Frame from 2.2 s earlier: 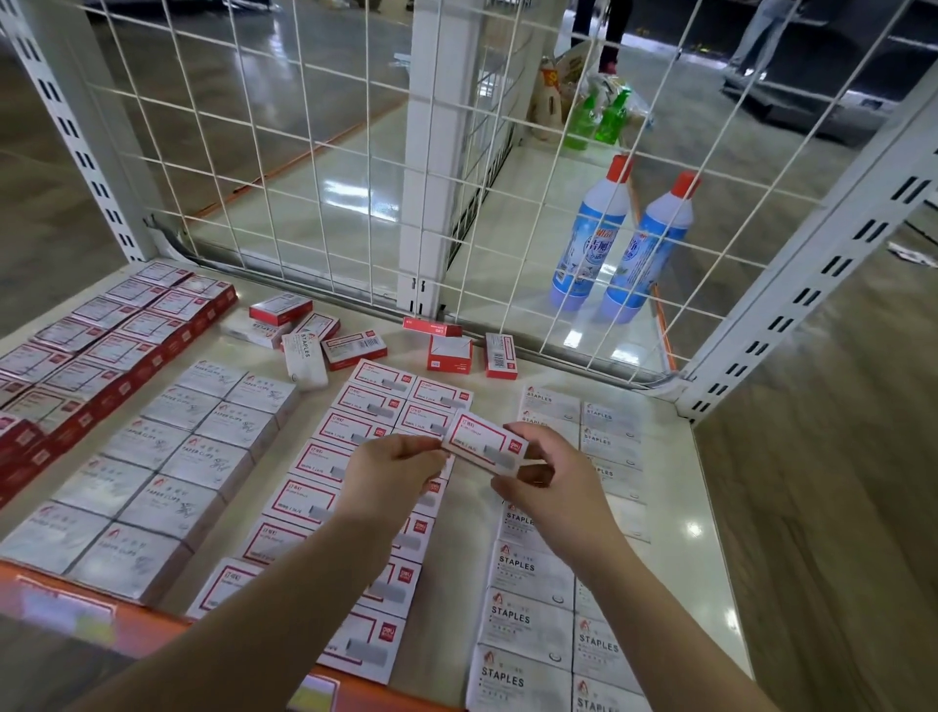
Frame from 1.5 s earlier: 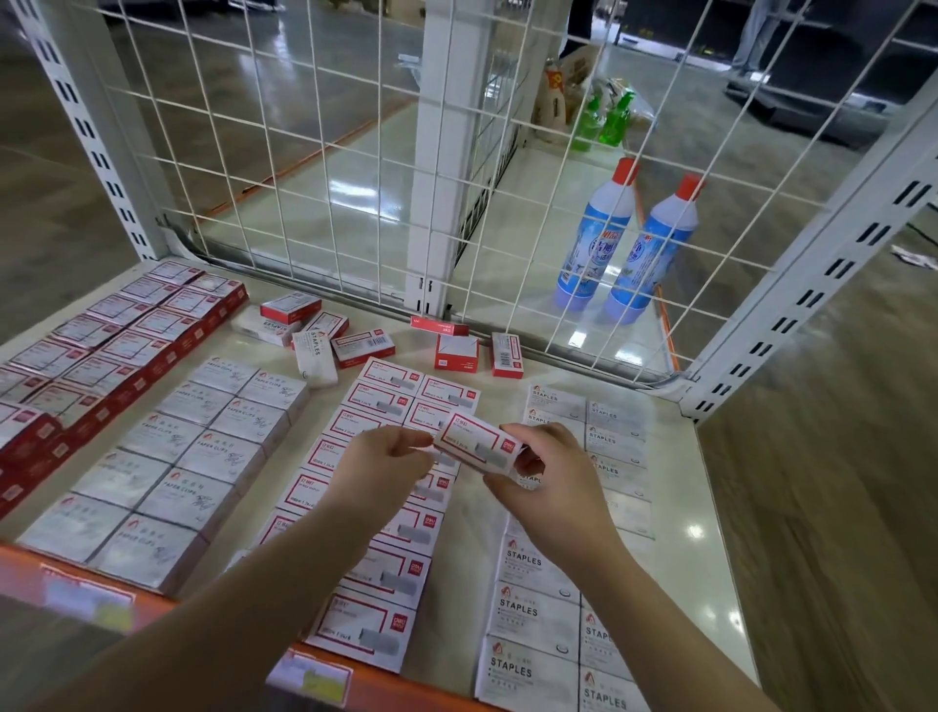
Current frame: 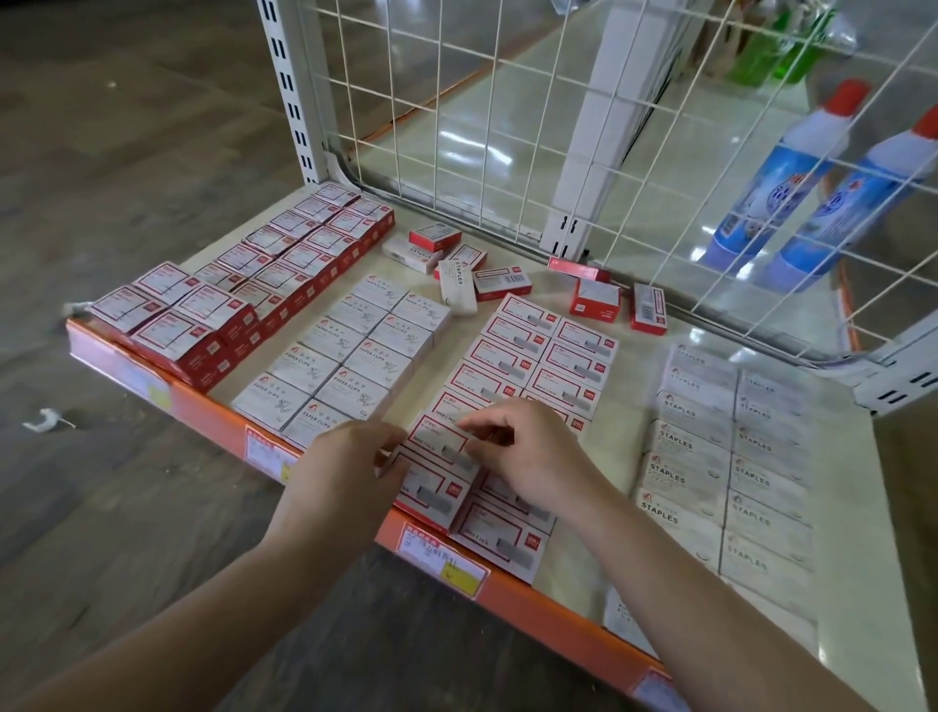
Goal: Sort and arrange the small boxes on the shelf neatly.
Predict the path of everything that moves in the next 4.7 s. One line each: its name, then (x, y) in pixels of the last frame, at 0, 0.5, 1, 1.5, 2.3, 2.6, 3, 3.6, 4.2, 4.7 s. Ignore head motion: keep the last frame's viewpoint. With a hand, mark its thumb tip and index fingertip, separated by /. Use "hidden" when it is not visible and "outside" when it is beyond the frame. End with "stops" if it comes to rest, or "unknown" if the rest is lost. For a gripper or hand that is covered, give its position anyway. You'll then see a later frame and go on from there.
red and white staple box: (444, 443) (464, 443) stops
red and white staple box: (649, 308) (649, 308) (649, 308) (650, 303) (665, 336) (643, 388) (634, 400) (620, 413) (615, 415) (611, 413)
left hand: (407, 447)/(412, 418) (433, 405)/(440, 376) (571, 367)/(579, 339) (588, 363)/(588, 344) (579, 336)/(573, 357) (610, 356)/(615, 388) (604, 363)/(616, 360) (595, 396)/(595, 398) (583, 410)/(587, 381) (581, 391)/(587, 373)
right hand: (460, 432)/(448, 406) (516, 394)/(505, 373) (643, 345)/(628, 339) (633, 315)/(652, 326) (672, 364)/(679, 331) (662, 409)/(670, 345) (671, 409)/(660, 397) (660, 439)/(652, 413) (632, 446)/(653, 400) (622, 446)/(647, 410)

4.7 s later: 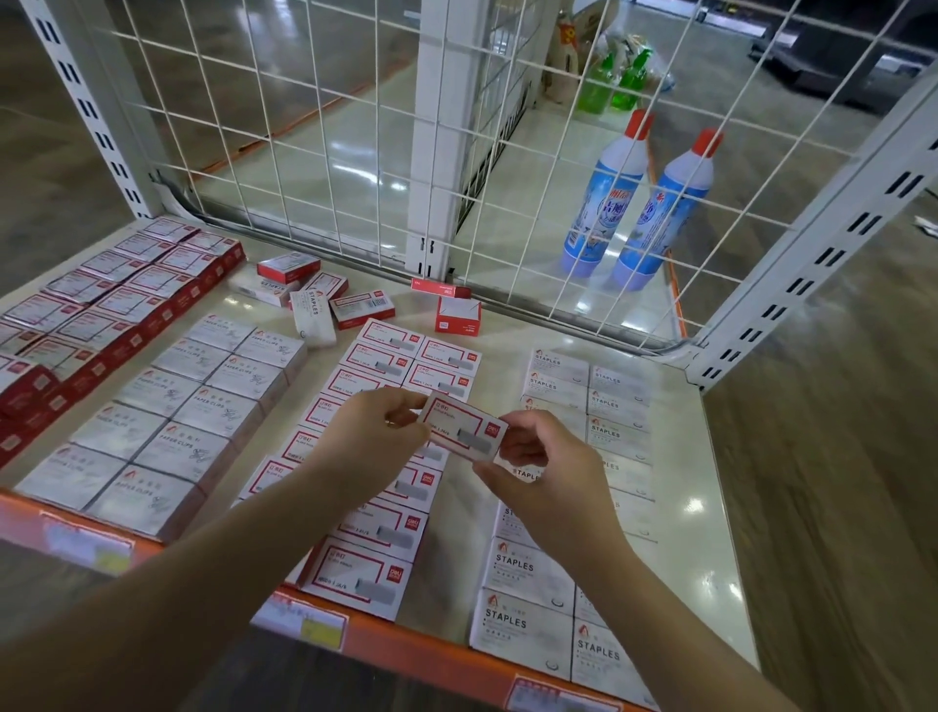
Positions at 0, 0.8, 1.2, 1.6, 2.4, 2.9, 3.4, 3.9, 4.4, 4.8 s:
red and white staple box: (463, 427) (376, 543) (366, 562) (358, 572) stops
red and white paper clip box: (457, 316) (457, 316) (457, 316) (457, 316) (457, 316) (457, 317) (462, 322) (502, 374) (491, 409) (485, 441)
left hand: (429, 410)/(439, 391) (308, 545)/(329, 496) (306, 562)/(335, 506) (304, 559)/(338, 505) (403, 423)/(415, 396) (415, 376)/(417, 360) (421, 369)/(422, 347) (431, 384)/(435, 324) (487, 410)/(483, 379) (473, 431)/(471, 436)
right hand: (470, 460)/(488, 421) (379, 571)/(405, 510) (362, 569)/(377, 511) (350, 577)/(365, 514) (449, 413)/(444, 393) (469, 325)/(466, 329) (466, 322)/(474, 313) (509, 362)/(516, 342) (525, 384)/(509, 386) (505, 459)/(484, 401)

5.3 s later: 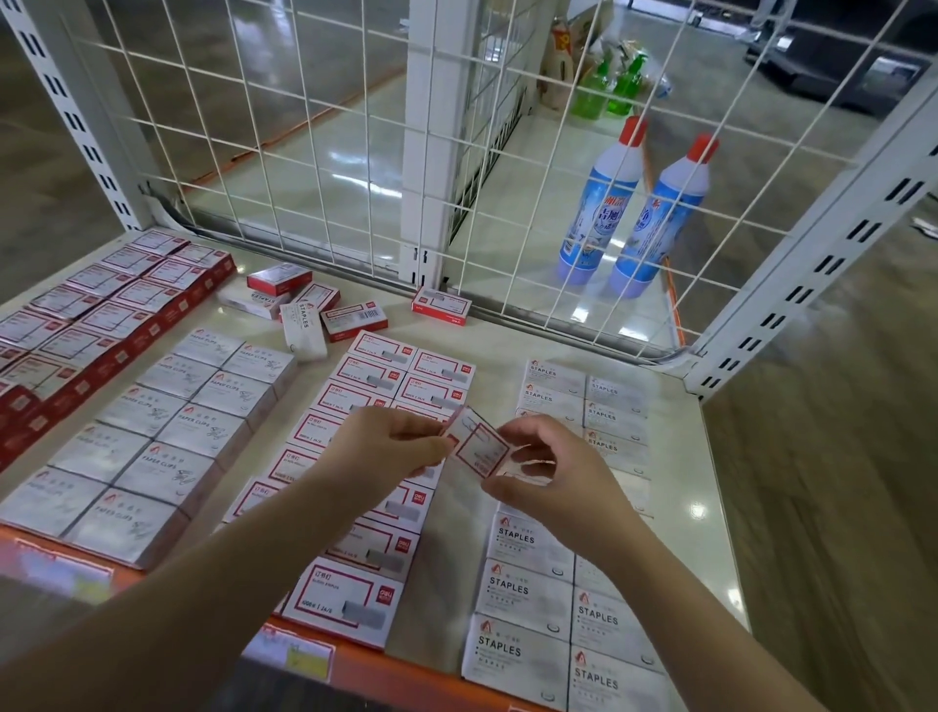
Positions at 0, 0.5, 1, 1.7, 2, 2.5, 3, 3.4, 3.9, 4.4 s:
red and white paper clip box: (476, 442) (479, 456) (465, 422) (476, 424) (467, 403) (249, 373) (60, 298) (2, 301) outside outside
left hand: (452, 436)/(456, 433) (454, 443)/(448, 420) (443, 463)/(456, 460) (441, 432)/(441, 417) (425, 403)/(425, 386) (132, 361)/(165, 333) outside outside outside outside
right hand: (479, 474)/(490, 428) (482, 426)/(480, 415) (485, 421)/(483, 375) (487, 457)/(486, 398) (468, 431)/(481, 392) (256, 399)/(273, 362) (63, 309)/(88, 285) outside/(33, 288) (1, 325)/(21, 305) outside

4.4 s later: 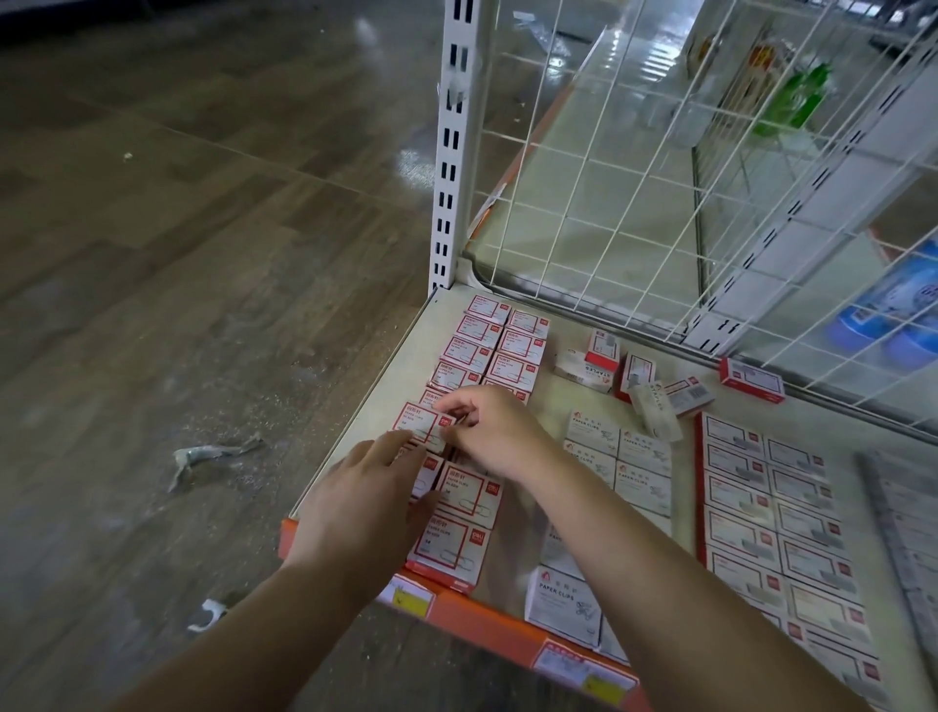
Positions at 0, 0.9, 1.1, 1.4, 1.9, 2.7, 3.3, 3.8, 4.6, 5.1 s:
white staples box: (655, 411) (655, 411) (655, 411) (655, 411) (657, 409) (671, 386) (720, 462) (836, 486) outside outside
left hand: (449, 470)/(449, 409) (422, 442)/(441, 412) (422, 444)/(438, 416) (460, 424)/(470, 392) (616, 456)/(619, 426) (622, 433)/(621, 407) (697, 453)/(686, 443) (782, 487)/(777, 476) (863, 528)/(842, 503) (917, 521)/(895, 482)
right hand: (437, 422)/(426, 399) (445, 420)/(433, 399) (444, 418)/(434, 398) (518, 421)/(499, 401) (680, 427)/(675, 422) (665, 401)/(680, 387) (723, 481)/(728, 426) (860, 506)/(848, 452) outside outside/(937, 451)

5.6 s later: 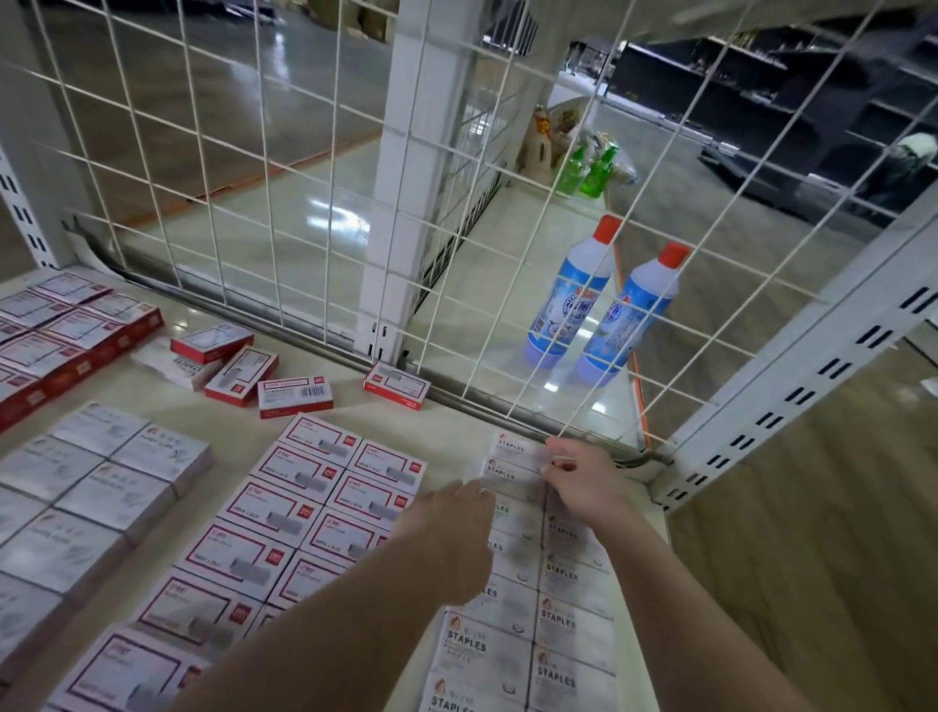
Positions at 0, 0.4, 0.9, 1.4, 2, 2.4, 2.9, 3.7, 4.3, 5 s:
red and white staple box: (295, 396) (295, 396) (295, 396) (295, 396) (292, 393) (303, 376) (303, 451) (322, 488) (319, 490) (343, 437)
left hand: (484, 536)/(493, 486) (487, 526)/(492, 470) (488, 518)/(496, 471) (291, 433)/(320, 415) (162, 416)/(187, 420) (181, 408)/(200, 381) (282, 423)/(297, 424) (308, 455)/(296, 478) (294, 499)/(301, 481) (296, 438)/(303, 410)
right hand: (543, 462)/(539, 440) (545, 461)/(533, 458) (537, 462)/(528, 470) (444, 435)/(446, 404) (326, 392)/(315, 361) (325, 381)/(329, 358) (320, 467)/(335, 418) (359, 489)/(349, 467) (343, 527)/(366, 458) (361, 458)/(381, 428)

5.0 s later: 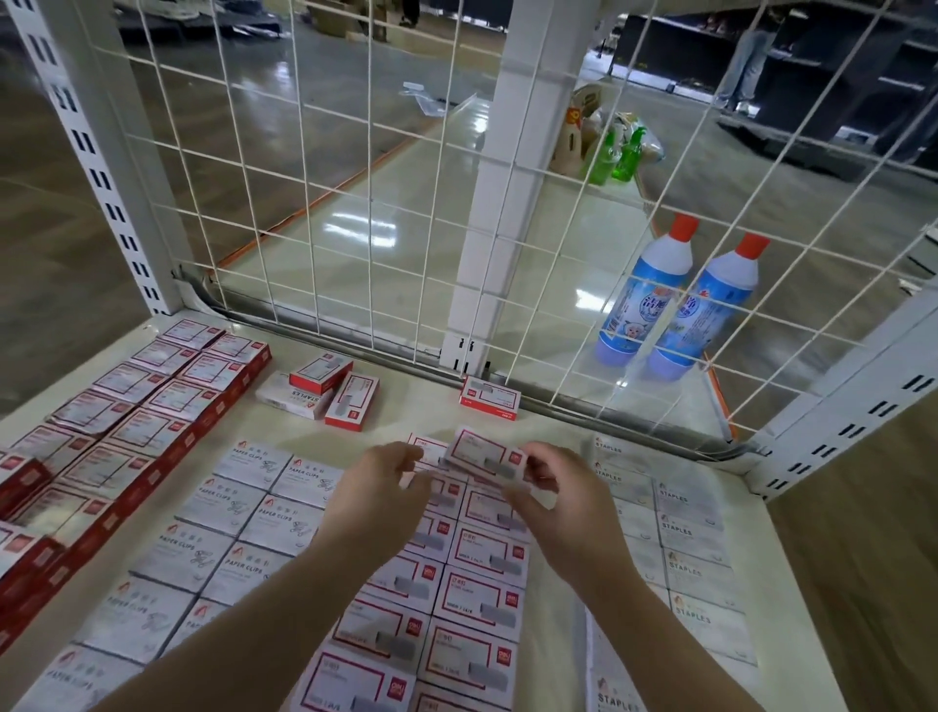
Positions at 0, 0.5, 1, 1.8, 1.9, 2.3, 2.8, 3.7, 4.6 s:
red and white staple box: (487, 458) (451, 423) (443, 423) stops
red and white staple box: (490, 398) (490, 398) (490, 398) (488, 398) (491, 400) (491, 405) (494, 449) (498, 441) (511, 437)
left hand: (429, 460)/(424, 432) (428, 458)/(441, 438) (430, 456)/(442, 442) (440, 475)/(454, 415) (438, 466)/(451, 421) (437, 420)/(429, 408) (458, 428)/(468, 441) (458, 449)/(468, 447) (438, 458)/(445, 434)
right hand: (493, 474)/(502, 444) (470, 429)/(466, 424) (462, 427)/(457, 412) (499, 414)/(504, 394) (502, 414)/(507, 408) (501, 425)/(510, 395) (498, 466)/(506, 411) (517, 456)/(520, 412) (524, 451)/(519, 445)

